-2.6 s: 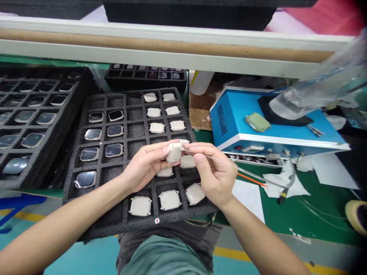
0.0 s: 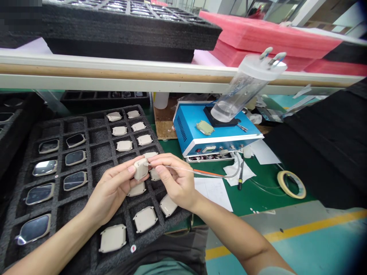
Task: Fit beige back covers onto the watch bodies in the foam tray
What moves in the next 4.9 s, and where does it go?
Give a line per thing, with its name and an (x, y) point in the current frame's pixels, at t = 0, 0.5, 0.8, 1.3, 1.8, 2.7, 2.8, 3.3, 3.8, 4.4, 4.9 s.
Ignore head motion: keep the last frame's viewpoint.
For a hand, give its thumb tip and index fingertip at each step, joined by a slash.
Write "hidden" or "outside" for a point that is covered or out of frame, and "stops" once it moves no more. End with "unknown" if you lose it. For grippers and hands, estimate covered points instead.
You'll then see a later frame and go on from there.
beige smartwatch body: (141, 169) (141, 169) (141, 169) (139, 170) (138, 171) (140, 169) (139, 175) (148, 190) (152, 195) (154, 186) (146, 179)
clear air hose with metal nozzle: (206, 173) (206, 173) (206, 174) (205, 175) (205, 184) stops
left hand: (140, 163)/(147, 158) (141, 163)/(147, 158) (140, 164)/(147, 158) (138, 163)/(146, 158) (137, 165)/(143, 159) (143, 165)/(141, 152) (144, 172)/(136, 148) (152, 186)/(147, 159) (155, 196)/(150, 169) (151, 195)/(155, 178) (152, 189)/(142, 169)
right hand: (158, 166)/(150, 167) (158, 167)/(150, 167) (158, 167)/(149, 167) (160, 167)/(152, 165) (149, 173)/(146, 175) (141, 175)/(141, 159) (139, 186)/(139, 155) (148, 200)/(144, 185) (150, 201)/(143, 193) (151, 192)/(151, 176) (200, 185)/(205, 171)

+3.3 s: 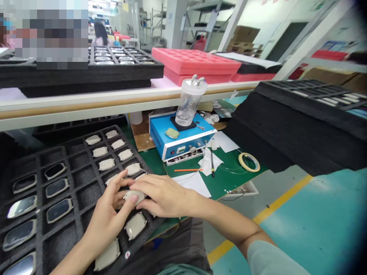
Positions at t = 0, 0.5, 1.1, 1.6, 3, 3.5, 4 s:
beige smartwatch body: (135, 197) (139, 202) (139, 193) (132, 189) (119, 187) (115, 189) (116, 190)
thin orange stick: (189, 170) (189, 170) (189, 170) (189, 170) hidden (157, 195) (157, 195)
left hand: (137, 192)/(130, 171) (141, 200)/(135, 180) (137, 200)/(139, 186) (138, 196)/(128, 181) (114, 182)/(127, 178) (112, 184)/(125, 180) (113, 184)/(126, 183)
right hand: (136, 206)/(130, 194) (138, 208)/(131, 202) (137, 198)/(136, 185) (173, 180)/(175, 169) unknown

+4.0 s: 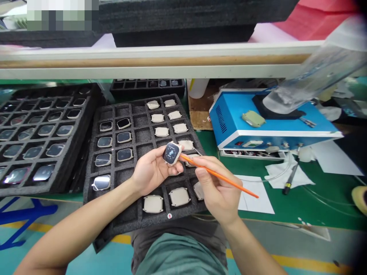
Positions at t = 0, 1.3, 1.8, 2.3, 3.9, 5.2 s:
beige smartwatch body: (171, 154) (187, 149) outside outside hidden hidden
beige smartwatch body: (124, 154) (124, 154) hidden hidden hidden (179, 142)
clear air hose with metal nozzle: (244, 180) (244, 180) (244, 180) (244, 180) (244, 180) (248, 169)
thin orange stick: (220, 176) (277, 176) (256, 170) stops
left hand: (169, 147)/(184, 150) (189, 149)/(189, 143) unknown
right hand: (198, 168)/(191, 162) (295, 188)/(284, 180) unknown

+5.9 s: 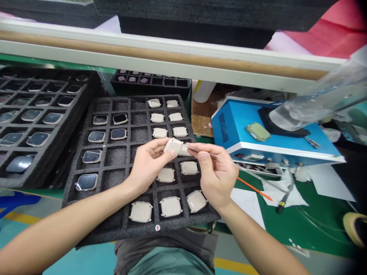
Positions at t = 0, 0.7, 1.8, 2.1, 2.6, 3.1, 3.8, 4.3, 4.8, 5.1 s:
beige smartwatch body: (173, 147) (181, 148) (181, 148) (180, 149) (183, 146) (184, 145) (184, 145) (147, 170) (140, 184) (140, 184)
beige smartwatch body: (119, 134) (119, 134) (119, 134) (119, 134) (119, 134) (119, 134) (119, 134) (134, 135) (151, 136) (163, 137)
clear air hose with metal nozzle: (252, 174) (253, 172) (256, 172) (256, 172) (256, 169) (257, 169) (260, 169) (251, 182) (257, 183) (262, 183)
left hand: (182, 152)/(176, 142) (187, 156)/(183, 146) (190, 158)/(183, 146) (187, 157)/(182, 146) (189, 155)/(181, 143) (189, 155)/(182, 142) (188, 155)/(180, 143) (151, 168)/(158, 161) unknown
right hand: (201, 152)/(196, 148) (202, 153)/(197, 149) (203, 152)/(196, 150) (202, 151)/(196, 150) (203, 149)/(197, 147) (203, 148)/(197, 145) (202, 148)/(197, 145) (210, 155)/(204, 153) (209, 155)/(203, 152) (214, 154)/(207, 151)

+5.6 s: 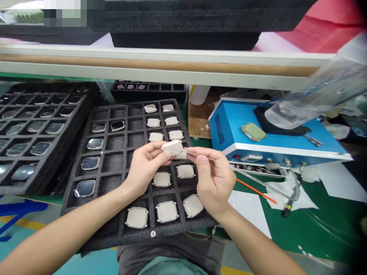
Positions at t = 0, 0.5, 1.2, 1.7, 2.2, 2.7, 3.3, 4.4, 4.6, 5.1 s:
clear air hose with metal nozzle: (249, 176) (245, 173) (245, 173) (246, 174) (246, 173) (245, 173) (252, 173) (255, 171) stops
left hand: (176, 150)/(172, 145) (177, 155)/(173, 149) stops

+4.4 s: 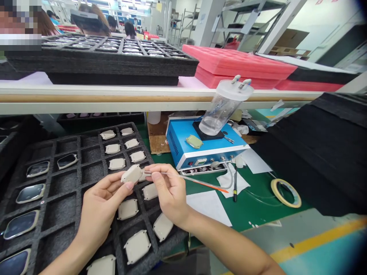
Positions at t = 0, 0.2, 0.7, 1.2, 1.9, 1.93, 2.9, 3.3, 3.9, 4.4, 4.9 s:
beige smartwatch body: (132, 175) (133, 175) (132, 175) (133, 175) (128, 174) (123, 171) (89, 203) stops
beige smartwatch body: (67, 160) (67, 160) (67, 160) (67, 160) (67, 160) (67, 160) (91, 165) (129, 178) (127, 180) stops
clear air hose with metal nozzle: (198, 181) (198, 181) (198, 182) (198, 182) (199, 186) (200, 186) (197, 195) (197, 190) (188, 188) stops
left hand: (137, 184)/(131, 174) (137, 183)/(131, 173) (137, 184)/(130, 173) (137, 183)/(131, 173) (130, 179)/(124, 170) (124, 177)/(120, 169) (98, 164)/(100, 157) (139, 176)/(136, 169) (139, 181)/(135, 172) (139, 180)/(135, 172) (141, 184)/(135, 175)
right hand: (154, 173)/(149, 173) (154, 173)/(148, 173) (154, 173)/(148, 173) (154, 174)/(148, 172) (158, 177)/(153, 176) (159, 177)/(154, 176) (159, 180)/(155, 179) (161, 178)/(153, 178) stops

